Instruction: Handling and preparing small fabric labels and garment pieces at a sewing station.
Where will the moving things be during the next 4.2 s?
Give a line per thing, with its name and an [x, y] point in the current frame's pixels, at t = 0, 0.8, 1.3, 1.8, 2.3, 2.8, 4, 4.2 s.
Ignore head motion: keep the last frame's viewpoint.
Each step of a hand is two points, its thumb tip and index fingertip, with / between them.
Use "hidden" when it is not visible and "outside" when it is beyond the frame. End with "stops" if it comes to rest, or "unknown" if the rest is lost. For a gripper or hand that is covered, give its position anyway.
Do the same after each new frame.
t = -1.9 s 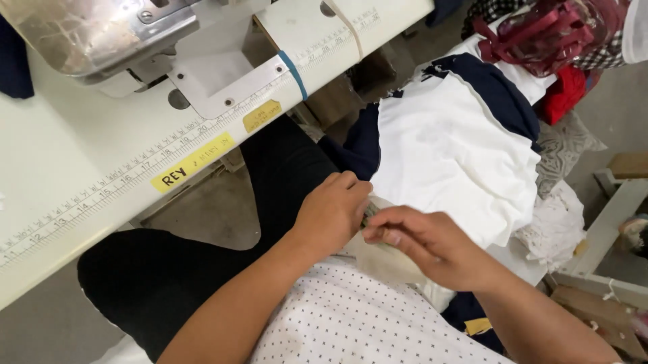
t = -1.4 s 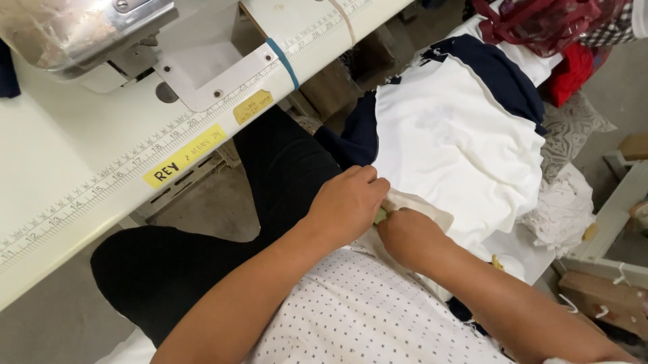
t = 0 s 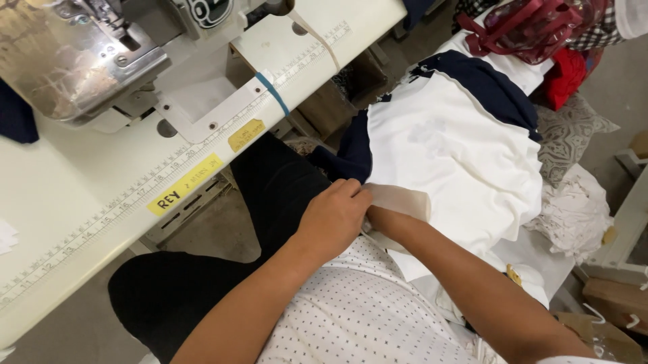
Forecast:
translucent plastic bag: [397, 210] [401, 240] [395, 236] stops
small torn green leaf piece: hidden [376, 210] [339, 194] [309, 201] [305, 201] [295, 210] [282, 209] [282, 211]
left hand: [365, 203]/[366, 205] [378, 222]/[377, 201] [329, 199]/[330, 193] [302, 199]/[309, 196] [298, 197]/[306, 202] [284, 201]/[295, 201] [274, 204]/[279, 203] [277, 205]/[281, 205]
right hand: [375, 218]/[376, 217] [403, 205]/[392, 213] [376, 182]/[368, 179] [317, 196]/[314, 200] [310, 200]/[310, 206] [309, 203]/[301, 208] [288, 206]/[284, 213] [290, 208]/[285, 214]

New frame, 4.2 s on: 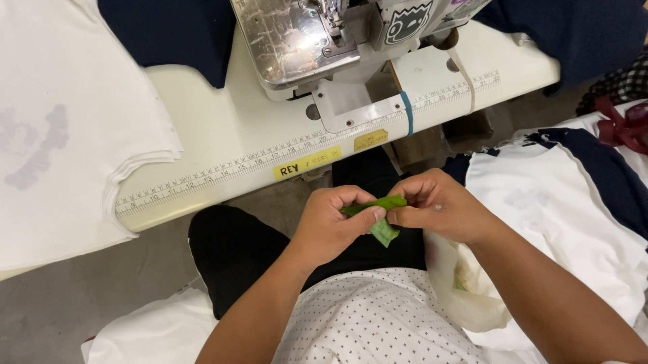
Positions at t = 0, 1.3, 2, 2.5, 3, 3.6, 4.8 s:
small torn green leaf piece: [381, 217] [375, 211] [369, 219] [368, 211] [360, 198] [369, 202] [371, 199]
left hand: [379, 210]/[380, 211] [377, 207]/[378, 201] [365, 208]/[372, 204] [368, 201]/[365, 213] [356, 210]/[337, 177] [363, 214]/[353, 175] [362, 211]/[348, 179]
right hand: [388, 217]/[383, 221] [385, 212]/[383, 215] [387, 212]/[371, 219] [368, 227]/[363, 230] [370, 213]/[360, 212] [376, 222]/[368, 218] [373, 220]/[366, 219]

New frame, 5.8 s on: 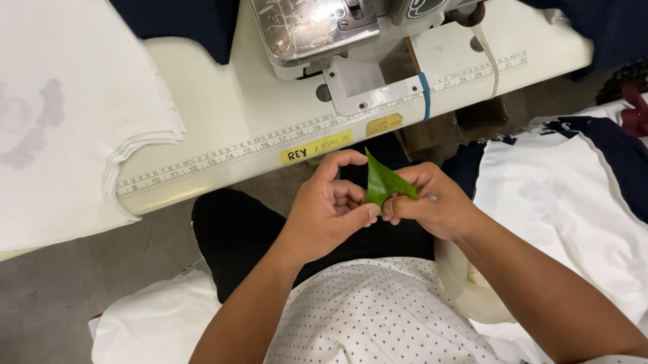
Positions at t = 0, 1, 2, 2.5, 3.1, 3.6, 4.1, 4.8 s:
translucent plastic bag: [470, 283] [470, 283] [470, 283] [470, 283] [470, 283] [469, 257] [477, 259] [508, 286]
small torn green leaf piece: [384, 183] [385, 188] [359, 204] [360, 200] hidden hidden hidden [439, 278]
bunch of whole green leaves: [465, 272] [465, 272] [465, 272] [465, 272] [465, 272] [436, 269] [446, 261] [511, 282]
left hand: [377, 210]/[365, 161] [374, 213]/[371, 165] [351, 211]/[364, 198] [360, 216]/[373, 203] [444, 258]/[458, 262] [423, 277]/[420, 279] [436, 270]/[433, 272] [428, 263]/[440, 280]
right hand: [385, 210]/[379, 209] [382, 220]/[385, 225] [419, 60]/[420, 66] [438, 105]/[447, 88] outside [455, 279]/[451, 280] [456, 275]/[451, 272] [538, 301]/[534, 299]

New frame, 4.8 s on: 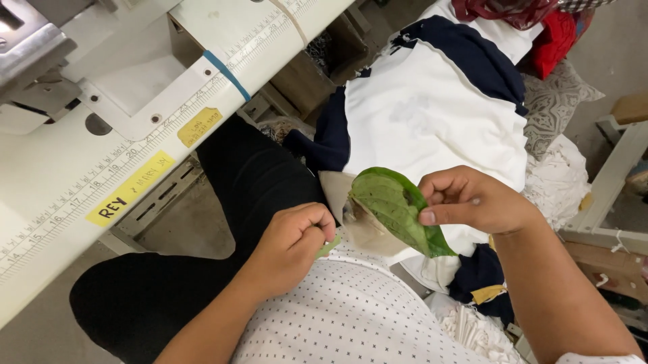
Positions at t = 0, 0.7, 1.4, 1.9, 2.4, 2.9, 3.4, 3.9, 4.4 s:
small torn green leaf piece: [328, 246] [312, 223] [311, 235] [305, 229] [301, 226] [303, 226] [303, 227] hidden hidden
bunch of whole green leaves: [398, 210] [349, 189] [315, 188] [305, 184] [298, 181] [298, 179] [298, 181] [297, 182] [297, 195]
left hand: [312, 236]/[329, 247] [348, 232]/[324, 204] [325, 206]/[304, 231] [310, 197]/[304, 217] [301, 193]/[301, 209] [301, 193]/[301, 208] [303, 194]/[297, 219] [298, 194]/[295, 217] [296, 202]/[298, 213]
right hand: [423, 216]/[420, 216] [361, 221]/[363, 210] [349, 199]/[348, 177] [332, 194]/[333, 173] [325, 186]/[323, 168] [323, 184]/[316, 165] [319, 183]/[305, 165] [323, 185]/[318, 183] [320, 187]/[311, 186]

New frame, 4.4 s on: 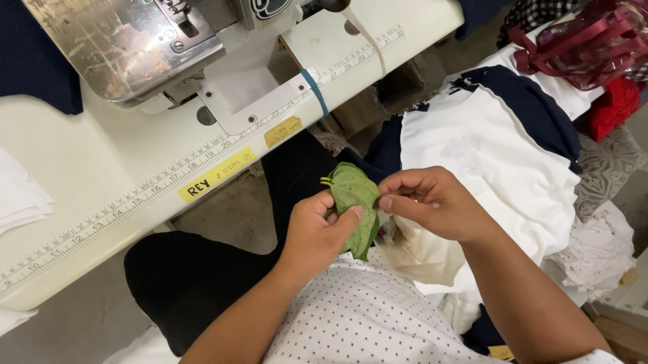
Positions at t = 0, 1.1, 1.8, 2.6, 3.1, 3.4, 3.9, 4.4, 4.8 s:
bunch of whole green leaves: [355, 207] [352, 210] [353, 217] [340, 214] [298, 209] [288, 201] [289, 177] [285, 185] [287, 191]
left hand: [356, 213]/[355, 224] [360, 211]/[352, 223] [353, 225]/[351, 232] [341, 218]/[343, 218] [302, 212]/[306, 202] [286, 203]/[294, 196] [294, 192]/[292, 177] [302, 202]/[300, 208] [333, 215]/[322, 192]
right hand: [381, 204]/[372, 201] [378, 204]/[373, 201] [372, 235]/[362, 235] [366, 229]/[364, 232] [302, 65]/[290, 63] [299, 57]/[299, 58] [308, 192]/[294, 171] [321, 185]/[314, 179] [308, 204]/[296, 202]

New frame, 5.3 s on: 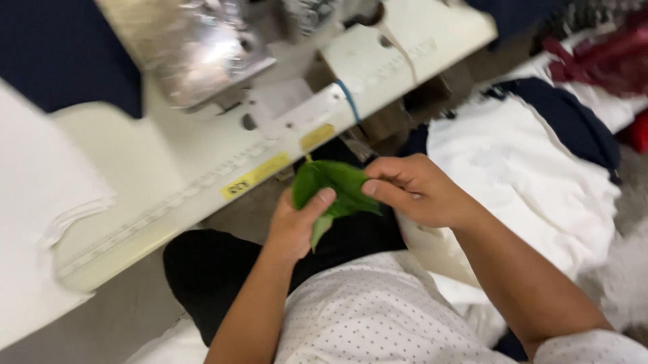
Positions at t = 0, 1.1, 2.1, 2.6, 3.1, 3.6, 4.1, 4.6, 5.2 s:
small torn green leaf piece: [319, 232] [346, 232] [343, 237] [341, 234] [323, 235] [327, 242] [325, 242] [324, 247] [323, 249]
bunch of whole green leaves: [336, 189] [372, 190] [362, 187] [365, 188] [362, 197] [367, 214] [365, 217] [372, 220] [372, 225]
left hand: [335, 183]/[336, 185] [373, 178]/[381, 187] [351, 180]/[359, 186] [343, 173]/[348, 190] [331, 181]/[337, 206] [339, 194]/[363, 192] [342, 195]/[351, 215] [341, 202]/[341, 225] [348, 203]/[341, 228]
right hand: [370, 183]/[362, 189] [404, 196]/[400, 188] [358, 225]/[354, 215] [396, 189]/[400, 162] [407, 193]/[402, 192] [380, 218]/[371, 196] [385, 205]/[374, 208] [392, 202]/[381, 207] [389, 206]/[379, 215]

